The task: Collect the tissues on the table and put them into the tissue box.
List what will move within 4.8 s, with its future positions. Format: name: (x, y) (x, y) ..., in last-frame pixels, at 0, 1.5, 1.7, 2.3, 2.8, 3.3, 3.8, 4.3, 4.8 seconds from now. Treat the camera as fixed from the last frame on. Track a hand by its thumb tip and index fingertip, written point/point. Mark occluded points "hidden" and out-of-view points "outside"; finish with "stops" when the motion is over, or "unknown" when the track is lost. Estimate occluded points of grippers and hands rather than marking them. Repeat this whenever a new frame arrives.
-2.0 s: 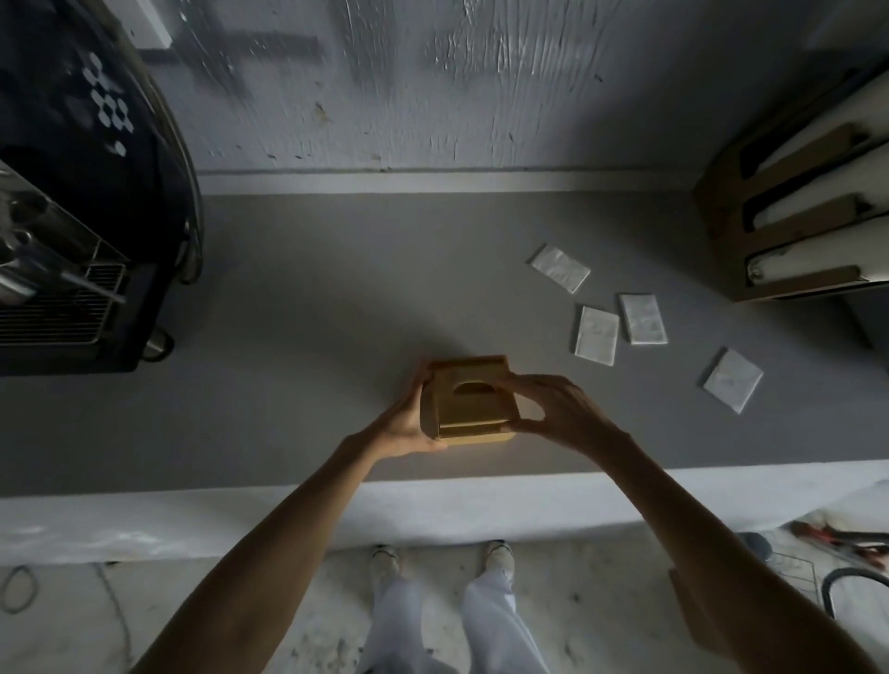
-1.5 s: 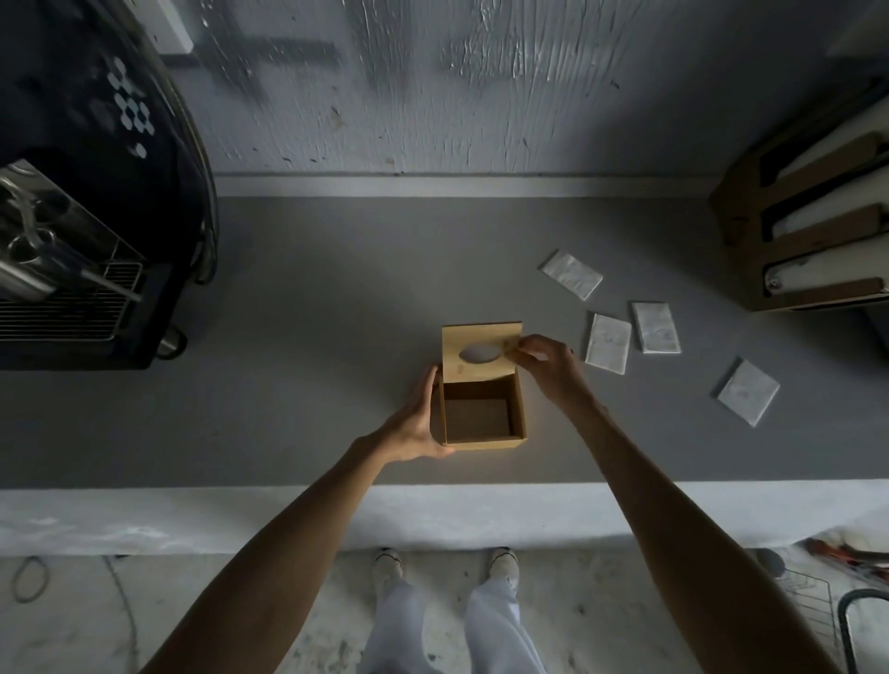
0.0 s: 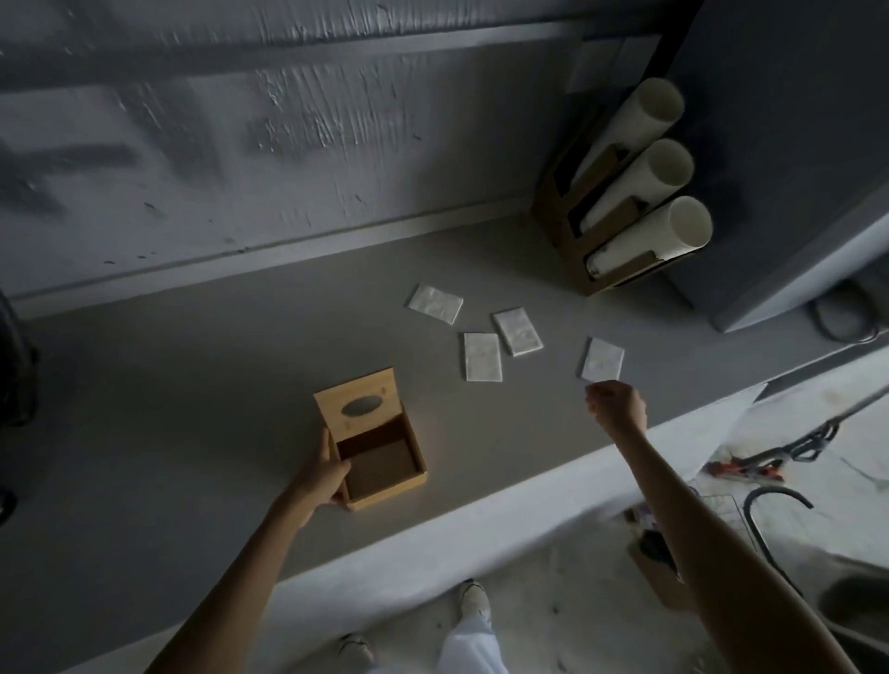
folded white tissue: (603, 361) (478, 355) (480, 352) (479, 359) (479, 361) (480, 360) (481, 359) (477, 364) (513, 324)
folded white tissue: (482, 357) hidden hidden hidden hidden hidden hidden (480, 369) (514, 326)
right hand: (589, 394)/(585, 394) (493, 358)/(492, 356) (500, 349)/(495, 352) (503, 356)/(499, 358) (500, 358)/(505, 358) (506, 360)/(509, 357) (507, 357)/(513, 355) (498, 353)/(507, 355) (527, 323)/(527, 313)

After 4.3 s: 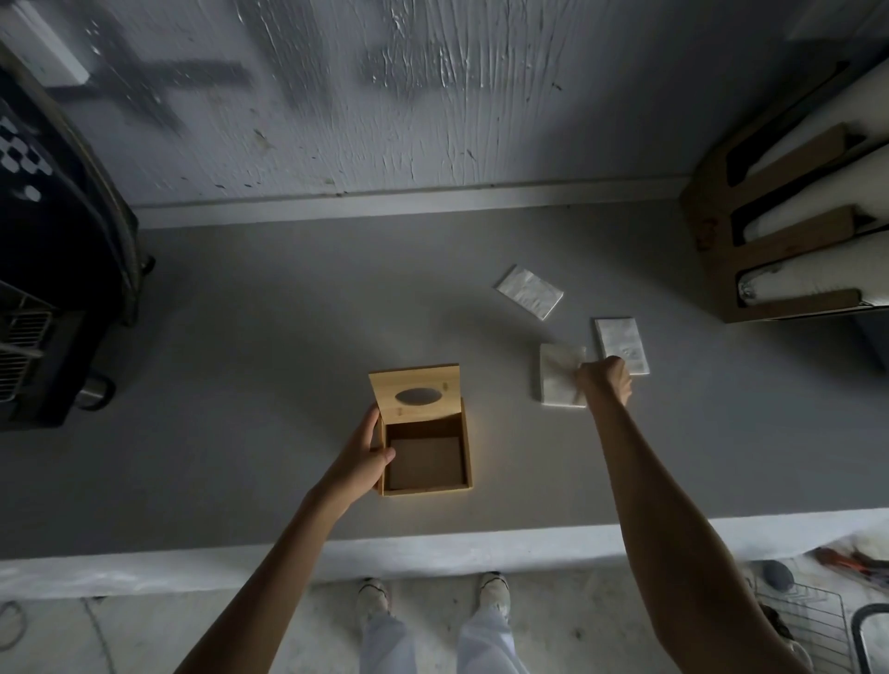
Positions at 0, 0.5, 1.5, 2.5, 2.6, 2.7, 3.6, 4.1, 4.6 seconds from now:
folded white tissue: (561, 374) (618, 338) (637, 349) (579, 359) (563, 363) (557, 366) (526, 292) (522, 299) (521, 316)
folded white tissue: (563, 381) (618, 342) (637, 353) hidden hidden hidden hidden hidden hidden
folded white tissue: (622, 345) (622, 345) (622, 345) (592, 357) (574, 361) (567, 365) hidden hidden hidden
folded white tissue: (531, 292) (531, 292) (531, 292) (531, 292) (531, 292) (531, 292) (531, 292) (522, 298) (521, 315)
right hand: (589, 368)/(600, 372) (637, 341)/(640, 329) (651, 346)/(657, 338) (592, 350)/(599, 349) (573, 352)/(585, 351) (565, 354)/(577, 356) (537, 281)/(532, 274) (533, 285)/(531, 277) (529, 302)/(533, 298)

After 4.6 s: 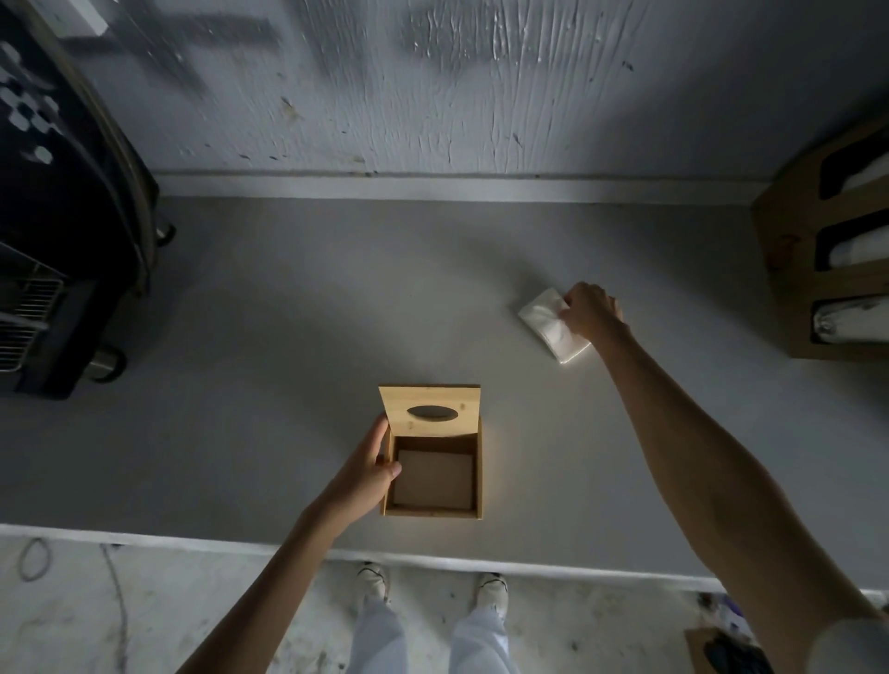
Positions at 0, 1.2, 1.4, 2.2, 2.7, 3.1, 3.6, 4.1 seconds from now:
folded white tissue: (554, 325) (600, 488) (605, 491) (600, 478) (598, 480) (601, 481) (573, 461) (434, 474)
left hand: (400, 462)/(394, 405) (599, 493)/(591, 472) (611, 499)/(586, 460) (580, 493)/(591, 449) (562, 473)/(566, 460) (564, 481)/(564, 464) (535, 455)/(528, 436) (394, 458)/(391, 430)
right hand: (565, 311)/(570, 306) (609, 503)/(634, 452) (611, 510)/(655, 451) (613, 513)/(621, 450) (632, 497)/(636, 480) (633, 502)/(634, 481) (617, 470)/(625, 445) (466, 466)/(462, 463)

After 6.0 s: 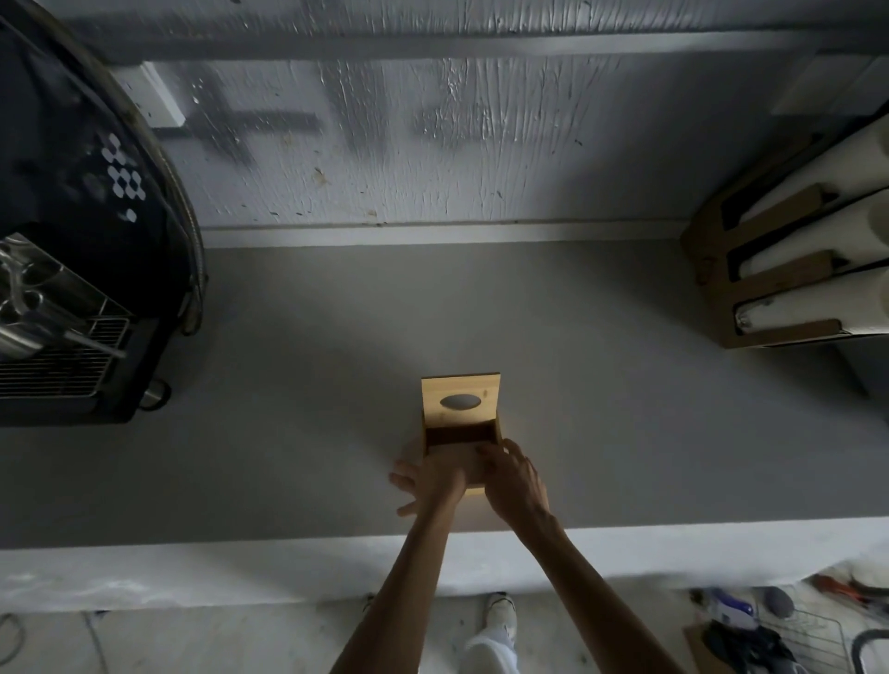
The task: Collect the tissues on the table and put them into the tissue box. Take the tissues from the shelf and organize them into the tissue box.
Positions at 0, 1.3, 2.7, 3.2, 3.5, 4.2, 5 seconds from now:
left hand: (441, 458)/(412, 464) (431, 462)/(433, 451) outside outside outside outside outside
right hand: (488, 459)/(481, 452) (500, 445)/(505, 426) outside outside outside outside outside

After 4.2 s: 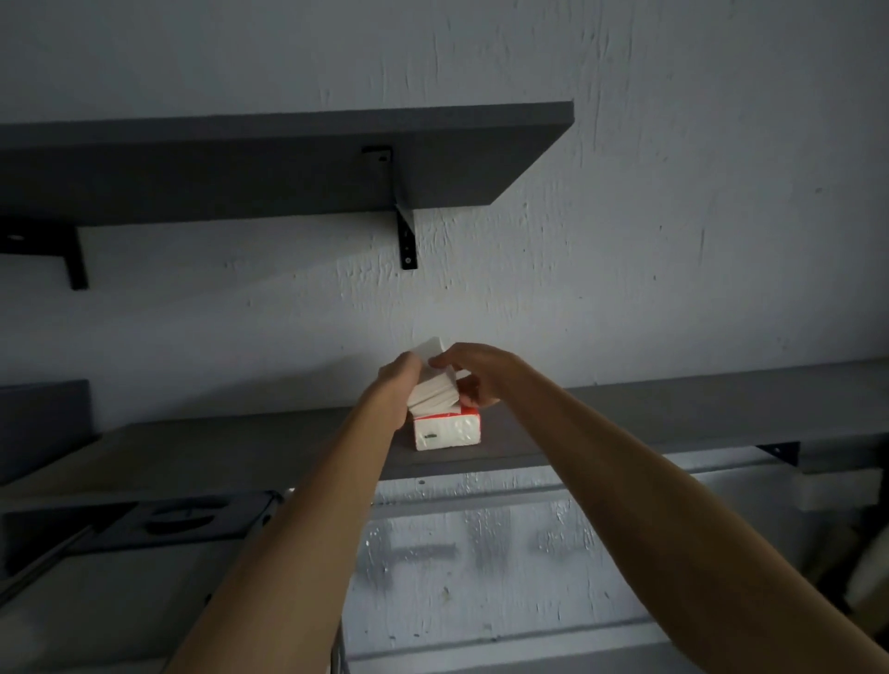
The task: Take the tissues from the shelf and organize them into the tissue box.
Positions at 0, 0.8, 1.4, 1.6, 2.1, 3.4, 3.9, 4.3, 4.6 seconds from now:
thick stack of white tissues: (432, 378) (452, 359) (785, 546) outside outside outside outside outside outside
left hand: (425, 365)/(427, 380) (449, 377)/(434, 356) (716, 571)/(788, 508) outside outside outside outside outside outside
right hand: (427, 368)/(440, 381) (464, 380)/(463, 354) (770, 577)/(806, 469) outside outside outside outside outside outside

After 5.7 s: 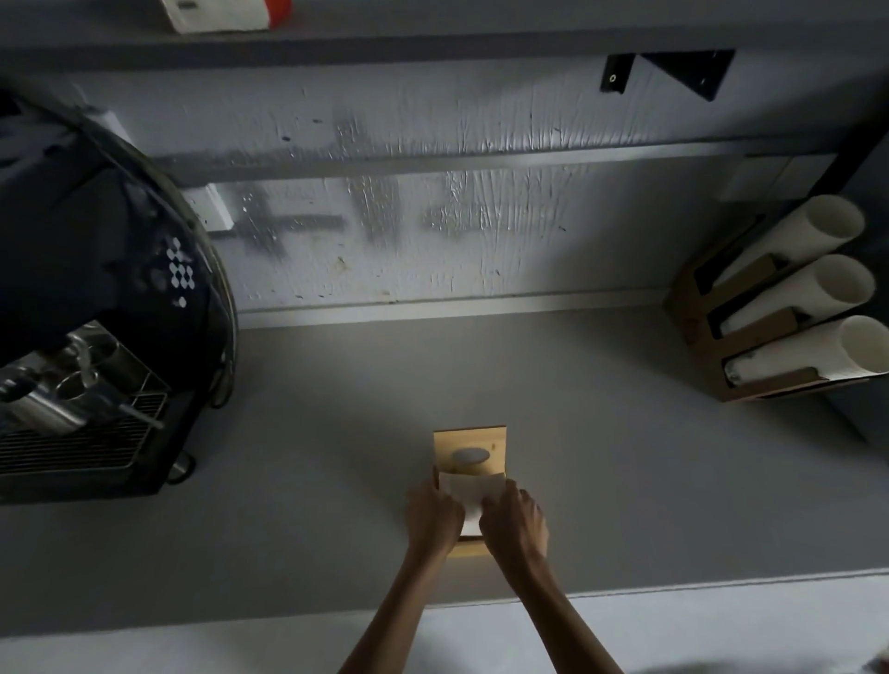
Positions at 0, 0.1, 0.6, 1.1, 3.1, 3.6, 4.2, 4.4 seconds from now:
thick stack of white tissues: (471, 500) (473, 501) (476, 506) (480, 510) (470, 525) (470, 527) (471, 530) (478, 527)
left hand: (445, 498)/(444, 491) (447, 501)/(432, 493) (451, 500)/(439, 508) (457, 510)/(450, 473) (464, 508)/(448, 493) (443, 524)/(444, 497) (449, 543)/(454, 500) (450, 543)/(454, 507)
right hand: (492, 495)/(495, 488) (491, 501)/(508, 490) (500, 511)/(510, 476) (508, 509)/(496, 489) (435, 496)/(445, 497) unknown

